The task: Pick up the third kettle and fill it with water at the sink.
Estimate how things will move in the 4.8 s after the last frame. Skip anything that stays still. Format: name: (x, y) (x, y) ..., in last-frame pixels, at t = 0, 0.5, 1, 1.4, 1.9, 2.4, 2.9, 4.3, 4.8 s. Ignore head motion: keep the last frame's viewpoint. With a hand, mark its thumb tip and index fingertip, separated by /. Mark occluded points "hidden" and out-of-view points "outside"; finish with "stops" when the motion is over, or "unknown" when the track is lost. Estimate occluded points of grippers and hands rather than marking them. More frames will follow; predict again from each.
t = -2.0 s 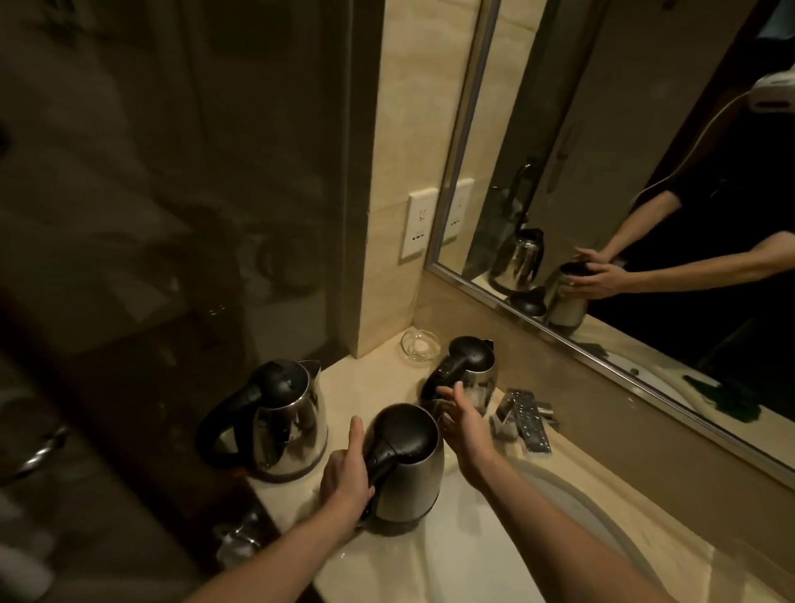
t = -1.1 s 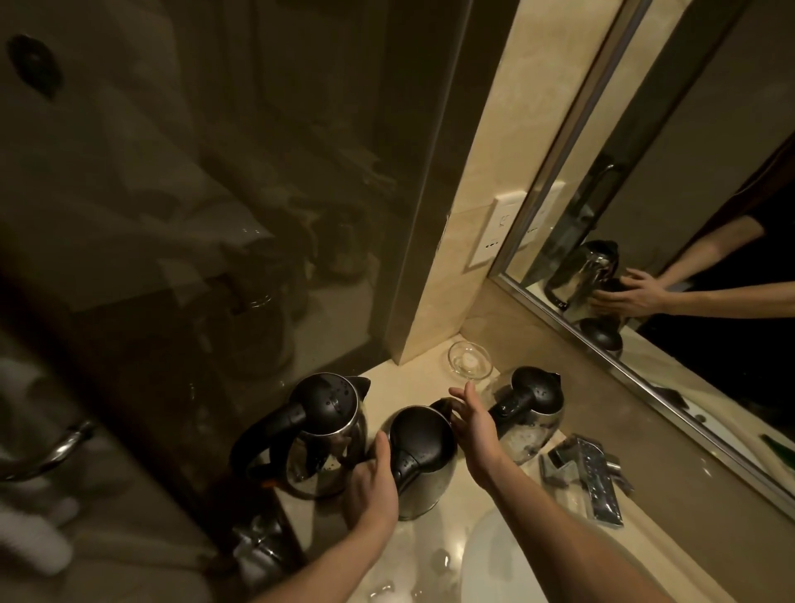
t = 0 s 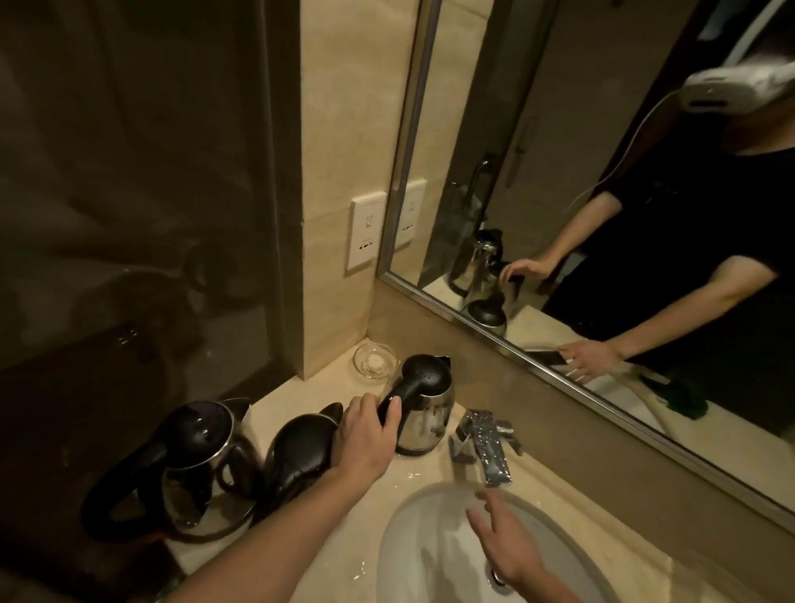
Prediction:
shiny steel kettle with orange switch: (419, 403) (423, 399) (425, 405) (422, 432) (415, 504) (437, 563) (449, 582) (485, 525) (486, 525)
left hand: (395, 396)/(385, 409) (402, 376)/(391, 404) (407, 387)/(409, 424) (406, 400)/(413, 444) (404, 453)/(405, 499) (416, 495)/(414, 556) (417, 503)/(412, 565) (431, 460)/(446, 519) (445, 465)/(455, 527)
right hand: (467, 506)/(472, 494) (490, 512)/(494, 503) (484, 513)/(488, 505) (494, 535)/(497, 525) (502, 564)/(505, 551) (511, 568)/(505, 574) (528, 518)/(488, 517) (539, 453)/(512, 446) (541, 449)/(518, 443)

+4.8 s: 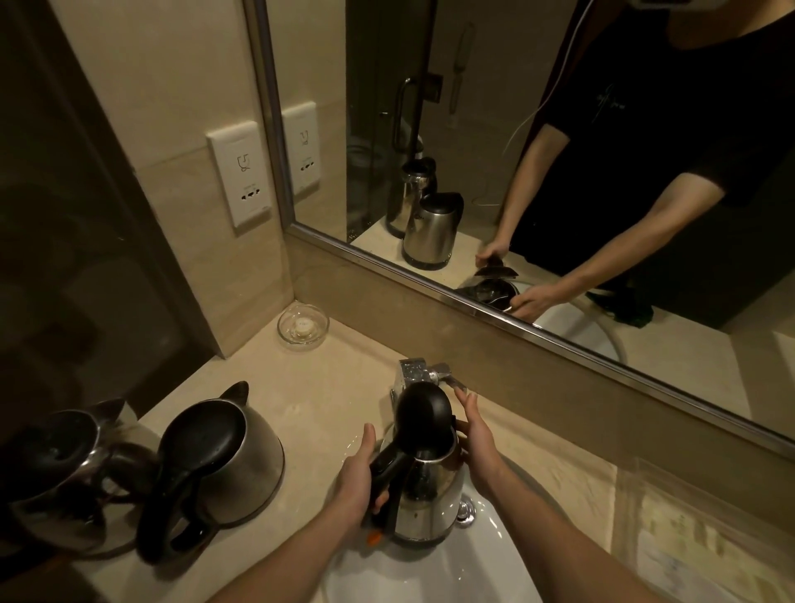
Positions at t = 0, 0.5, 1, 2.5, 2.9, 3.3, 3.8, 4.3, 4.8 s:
right hand: (474, 390)/(454, 386) (468, 395)/(438, 413) (467, 397)/(436, 417) (466, 393)/(441, 415) stops

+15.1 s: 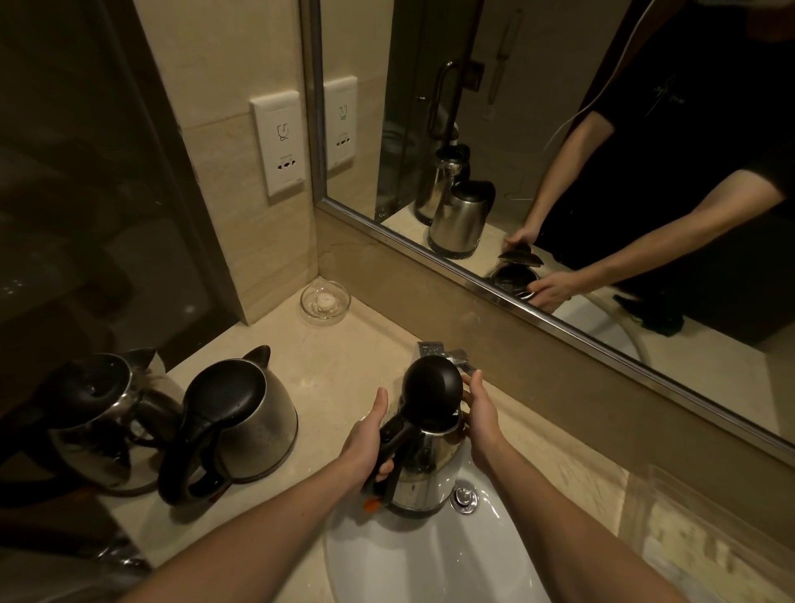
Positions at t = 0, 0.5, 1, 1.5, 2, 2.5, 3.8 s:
right hand: (477, 371)/(455, 373) (481, 369)/(463, 372) (482, 369)/(465, 372) (476, 366)/(468, 379) (478, 364)/(479, 373) (480, 364)/(477, 371) (486, 366)/(473, 376)

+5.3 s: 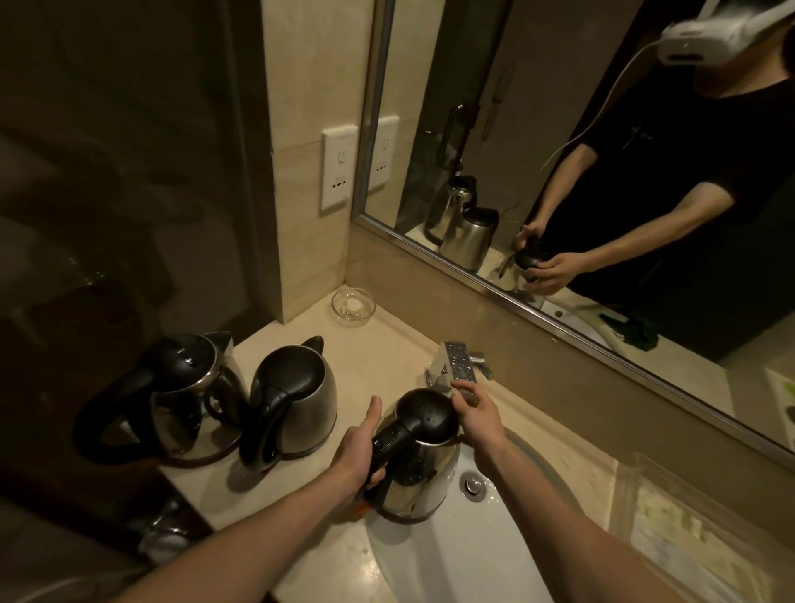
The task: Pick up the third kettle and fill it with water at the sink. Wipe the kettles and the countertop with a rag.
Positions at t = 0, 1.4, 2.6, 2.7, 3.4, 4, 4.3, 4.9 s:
shiny steel kettle with orange switch: (416, 456) (370, 456) (334, 520) (325, 526) (326, 532) stops
left hand: (378, 398)/(384, 457) (324, 409)/(328, 464) (273, 477)/(266, 536) (273, 478)/(272, 527) outside outside outside (387, 445)/(376, 486)
right hand: (455, 392)/(449, 383) (419, 381)/(405, 384) (394, 471)/(388, 463) (400, 479)/(398, 467) outside outside outside outside

